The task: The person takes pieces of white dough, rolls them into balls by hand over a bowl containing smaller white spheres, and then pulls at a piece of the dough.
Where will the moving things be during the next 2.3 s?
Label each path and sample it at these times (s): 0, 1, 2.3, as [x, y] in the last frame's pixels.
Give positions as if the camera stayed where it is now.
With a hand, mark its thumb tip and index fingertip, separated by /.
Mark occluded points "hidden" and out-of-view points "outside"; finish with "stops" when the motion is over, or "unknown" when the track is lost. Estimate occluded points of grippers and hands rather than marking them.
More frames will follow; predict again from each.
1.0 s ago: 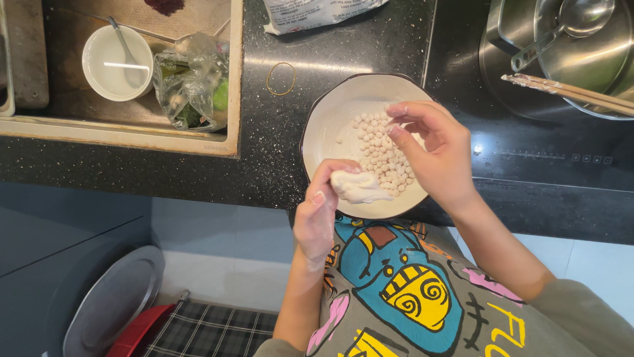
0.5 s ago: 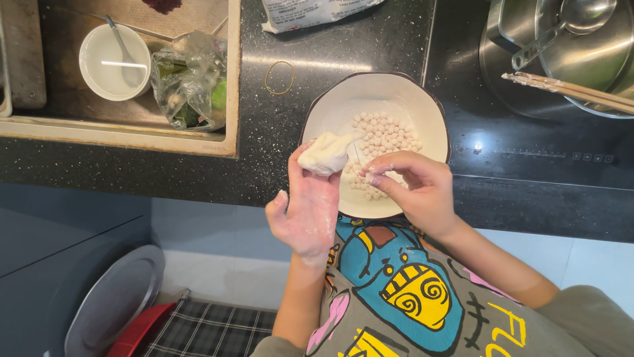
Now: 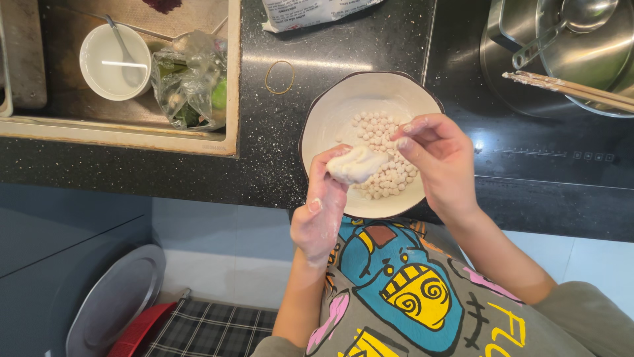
large lump of white dough: [355, 165] [346, 169] [322, 165]
left hand: [316, 206]/[342, 149] [306, 215]/[330, 153] [278, 204]/[302, 148]
right hand: [402, 147]/[411, 132] [410, 150]/[430, 113] [392, 151]/[415, 107]

